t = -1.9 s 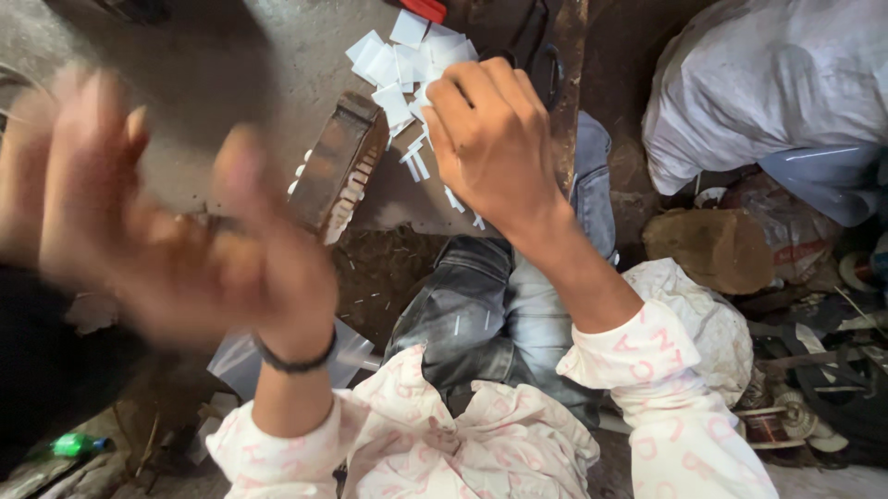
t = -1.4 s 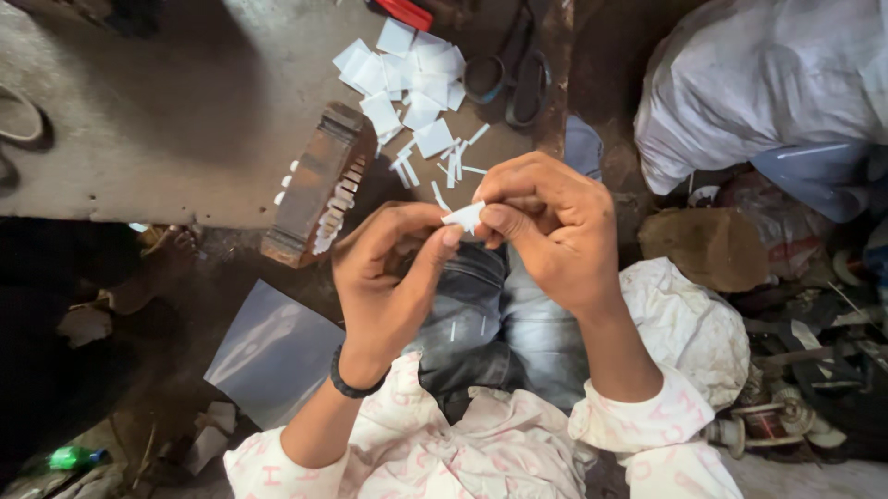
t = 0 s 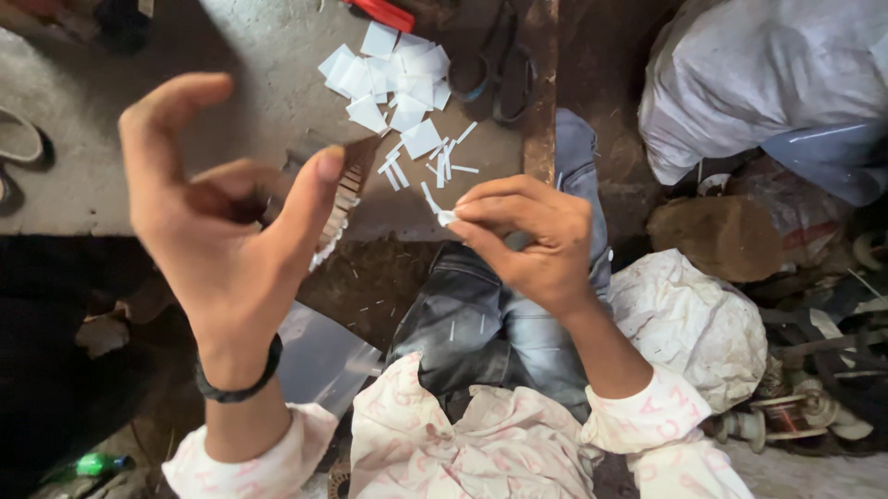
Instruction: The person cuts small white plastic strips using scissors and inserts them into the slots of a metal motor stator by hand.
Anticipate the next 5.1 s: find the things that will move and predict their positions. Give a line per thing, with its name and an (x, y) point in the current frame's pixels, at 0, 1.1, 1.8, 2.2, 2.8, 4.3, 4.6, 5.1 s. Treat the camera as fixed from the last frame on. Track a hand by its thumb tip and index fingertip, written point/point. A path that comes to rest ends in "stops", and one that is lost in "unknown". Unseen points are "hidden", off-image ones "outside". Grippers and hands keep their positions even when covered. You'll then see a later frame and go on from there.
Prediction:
metal motor stator: (327, 191) (352, 156) (354, 154) (345, 165) (341, 186) (341, 186) (346, 164) (353, 175)
small white plastic piece: (447, 218) (395, 199) hidden hidden hidden hidden hidden hidden
small white plastic piece: (420, 139) (420, 139) (420, 139) (419, 142) (450, 163) (448, 217) (400, 205) (387, 193)
left hand: (336, 159)/(233, 92) (366, 155)/(332, 111) (357, 160)/(301, 102) (374, 139)/(282, 61) (408, 348)/(399, 354) (316, 317)/(287, 280) (308, 172)/(245, 128) (300, 201)/(333, 250)
right hand: (457, 218)/(464, 207) (393, 216)/(403, 188) (433, 154)/(442, 130) (432, 153)/(419, 122) (460, 163)/(465, 154) (466, 219)/(466, 208) (415, 209)/(417, 198) (403, 200)/(404, 186)

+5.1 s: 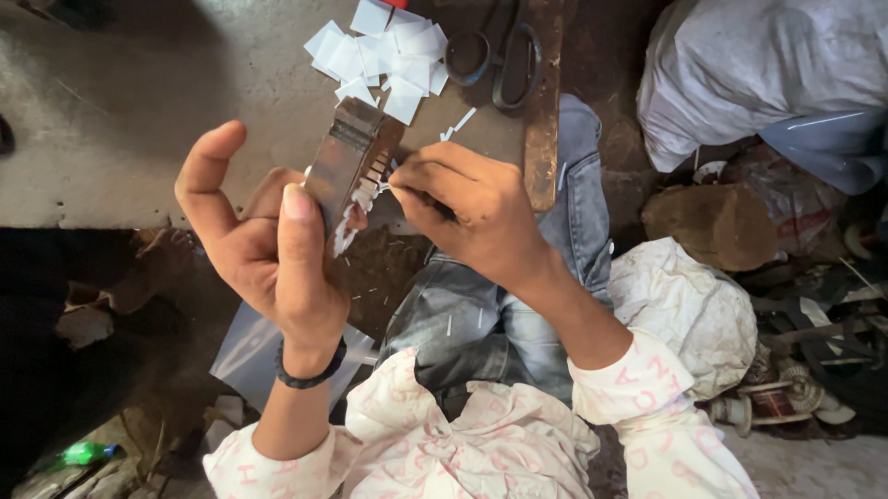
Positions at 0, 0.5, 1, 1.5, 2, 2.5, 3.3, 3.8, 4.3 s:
metal motor stator: (347, 166) (349, 164) (364, 148) (362, 149) (362, 151) (344, 200) (344, 177) (353, 166) (353, 166)
small white plastic piece: (402, 101) (402, 101) (402, 101) (402, 101) (402, 101) (393, 101) (462, 105) (466, 243) (456, 261)
left hand: (291, 194)/(327, 245) (293, 194)/(331, 245) (317, 168)/(276, 114) (313, 167)/(290, 86) (306, 170)/(286, 93) (287, 247)/(252, 201) (281, 213)/(245, 154) (468, 309)/(449, 281) (448, 270)/(447, 257)
right hand: (400, 192)/(402, 177) (397, 185)/(401, 173) (388, 191)/(395, 169) (392, 196)/(401, 166) (400, 164)/(418, 134) (399, 122)/(390, 70) (441, 109)/(457, 96) (479, 230)/(491, 211) (487, 248)/(475, 245)

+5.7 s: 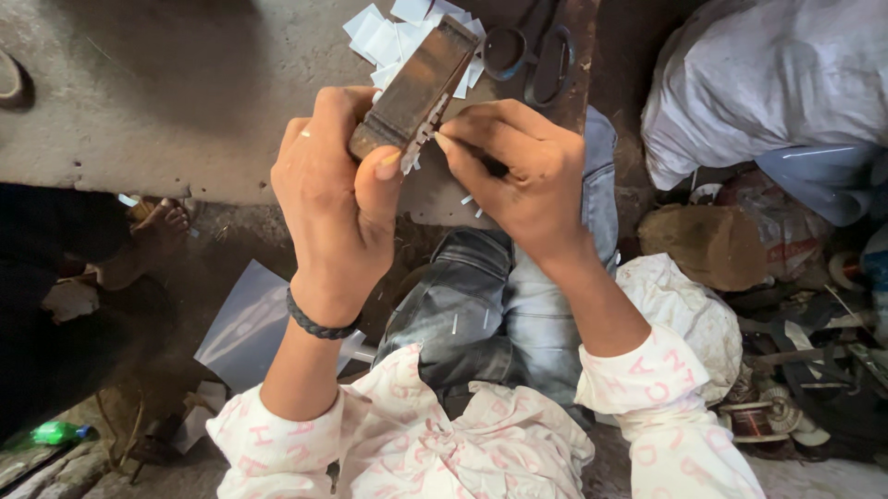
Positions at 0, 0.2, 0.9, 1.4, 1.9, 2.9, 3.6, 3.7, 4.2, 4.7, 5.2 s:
metal motor stator: (416, 91) (416, 85) (407, 94) (384, 146) (385, 153) (385, 153) (385, 153) (385, 153) (393, 147) (390, 118) (406, 111)
small white plastic piece: hidden hidden hidden (448, 68) (454, 72) (487, 236) (470, 255) (465, 253) (424, 170) (417, 155) (430, 162)
left hand: (398, 150)/(377, 115) (402, 144)/(379, 114) (384, 147)/(371, 121) (341, 225)/(350, 151) (380, 333)/(352, 285) (484, 247)/(479, 226) (450, 257)/(454, 254) (447, 257)/(455, 256) (347, 217)/(327, 116) (333, 175)/(337, 108) (366, 159)/(359, 107)
right hand: (449, 140)/(451, 120) (437, 146)/(447, 124) (438, 125)/(476, 100) (458, 97)/(460, 64) (453, 86)/(459, 65) (501, 231)/(510, 222) (481, 266)/(470, 238) (481, 244)/(470, 229) (439, 172)/(444, 162) (429, 157)/(439, 147) (423, 175)/(441, 146)

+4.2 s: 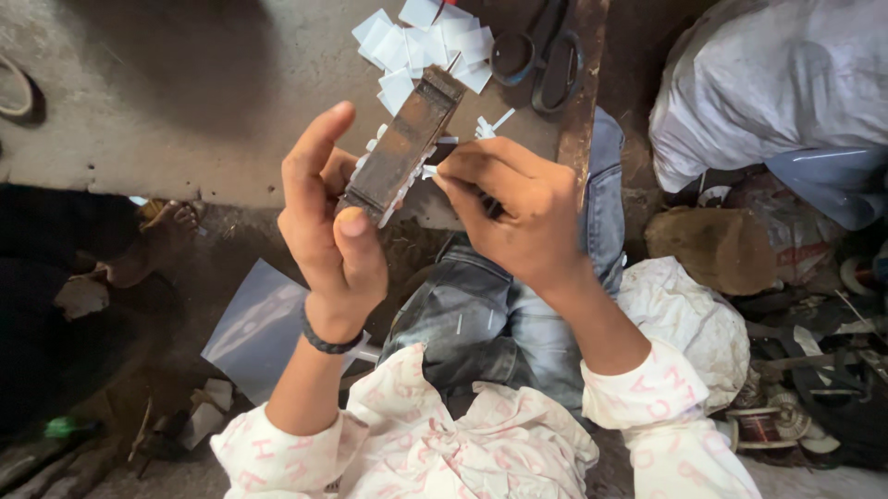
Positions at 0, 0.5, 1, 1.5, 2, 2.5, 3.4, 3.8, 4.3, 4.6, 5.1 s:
metal motor stator: (400, 148) (398, 120) (413, 113) (411, 112) (398, 138) (361, 217) (345, 203) (359, 190) (389, 150) (398, 154) (398, 154)
small white plastic piece: (395, 91) (395, 91) (395, 91) (395, 91) (395, 91) (395, 91) (415, 107) (410, 100) (514, 149) (529, 230) (511, 250)
left hand: (354, 217)/(334, 118) (342, 175)/(345, 109) (374, 160)/(367, 109) (373, 163)/(370, 108) (331, 186)/(345, 130) (264, 263)/(245, 195) (237, 254)/(300, 259) (268, 235)/(234, 158) (344, 187)/(298, 141) (440, 317)/(416, 298) (493, 260)/(493, 243)
right hand: (444, 174)/(449, 163) (435, 159)/(445, 149) (429, 176)/(447, 148) (433, 167)/(446, 142) (439, 140)/(474, 114) (428, 140)/(400, 104) (419, 126)/(416, 93) (423, 111)/(431, 86) (528, 141)/(534, 118) (534, 222)/(555, 200) (527, 236)/(529, 232)

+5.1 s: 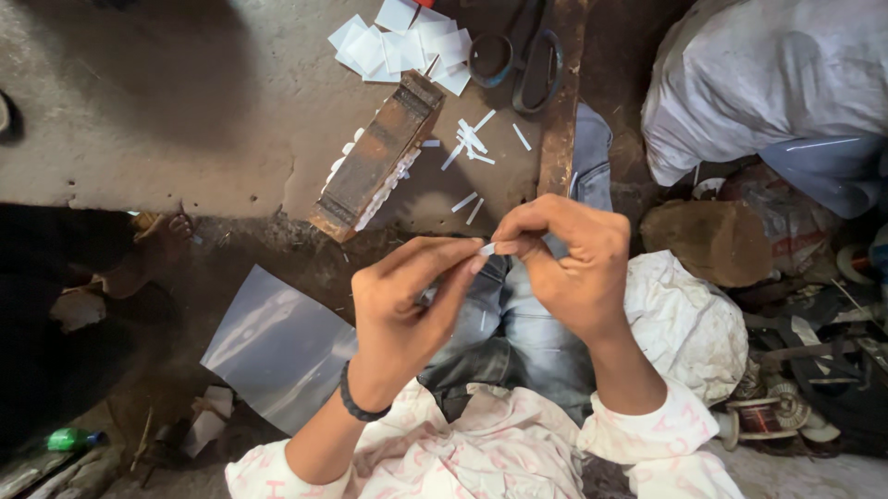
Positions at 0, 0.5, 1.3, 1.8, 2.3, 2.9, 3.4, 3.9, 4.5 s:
metal motor stator: (377, 155) (377, 155) (376, 151) (409, 137) (402, 135) (403, 134) (382, 153) (379, 137) (401, 126)
small white plastic piece: (488, 249) (462, 267) (452, 205) (416, 184) (413, 169) (416, 182) hidden hidden hidden
small white plastic piece: hidden hidden hidden hidden hidden hidden (423, 157) (468, 185) (521, 219)
left hand: (475, 260)/(474, 243) (448, 274)/(457, 273) (304, 232)/(342, 180) (372, 158)/(367, 184) (361, 161)/(360, 174) (358, 175)/(359, 121) (315, 191)/(343, 187) (304, 117)/(337, 172) (481, 236)/(441, 203)
right hand: (509, 234)/(510, 230) (490, 265)/(465, 248) (467, 206)/(472, 195) (429, 189)/(439, 177) (416, 186)/(425, 165) (420, 179)/(443, 155) (427, 173)/(431, 131) (444, 244)/(451, 223) (537, 216)/(531, 191)

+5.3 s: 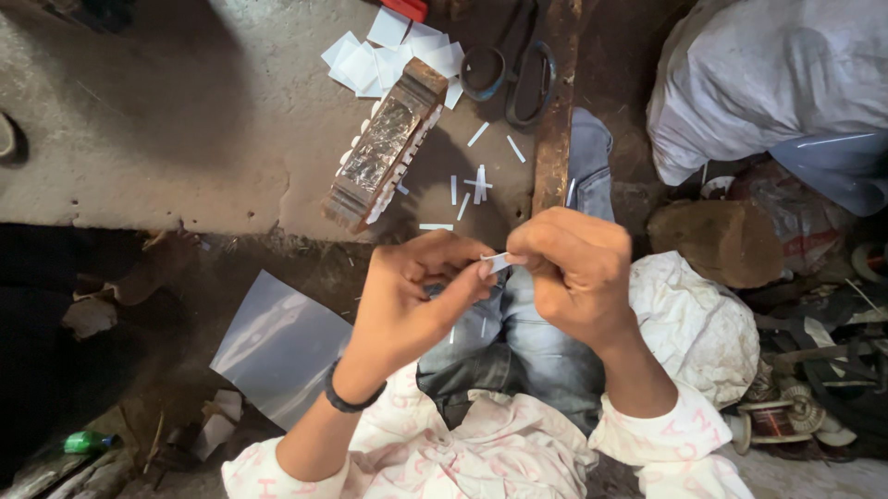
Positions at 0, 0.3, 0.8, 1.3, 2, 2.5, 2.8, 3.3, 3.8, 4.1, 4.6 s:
metal motor stator: (386, 144) (386, 144) (386, 144) (386, 144) (392, 119) (372, 141) (368, 141) (369, 142) (366, 134) (364, 131) (329, 176)
small white plastic piece: (497, 262) (487, 256) (498, 248) (487, 264) (455, 208) (395, 184) (395, 179) (401, 182) (393, 184) hidden hidden
left hand: (483, 270)/(485, 257) (481, 266)/(483, 257) (486, 257)/(482, 244) (471, 266)/(480, 262) (457, 76)/(452, 66) (381, 109)/(390, 101) (380, 110)/(386, 103) (381, 112)/(386, 106) (370, 127)/(320, 24) (366, 113)/(348, 45) (291, 207)/(278, 86)
right hand: (530, 246)/(517, 244) (504, 254)/(501, 235) (511, 235)/(525, 230) (505, 263)/(494, 246) (471, 214)/(475, 197) (407, 187)/(413, 175) (403, 177)/(414, 165) (409, 191)/(420, 173) (393, 164)/(427, 136) (388, 163)/(427, 133) (415, 138)/(411, 89)

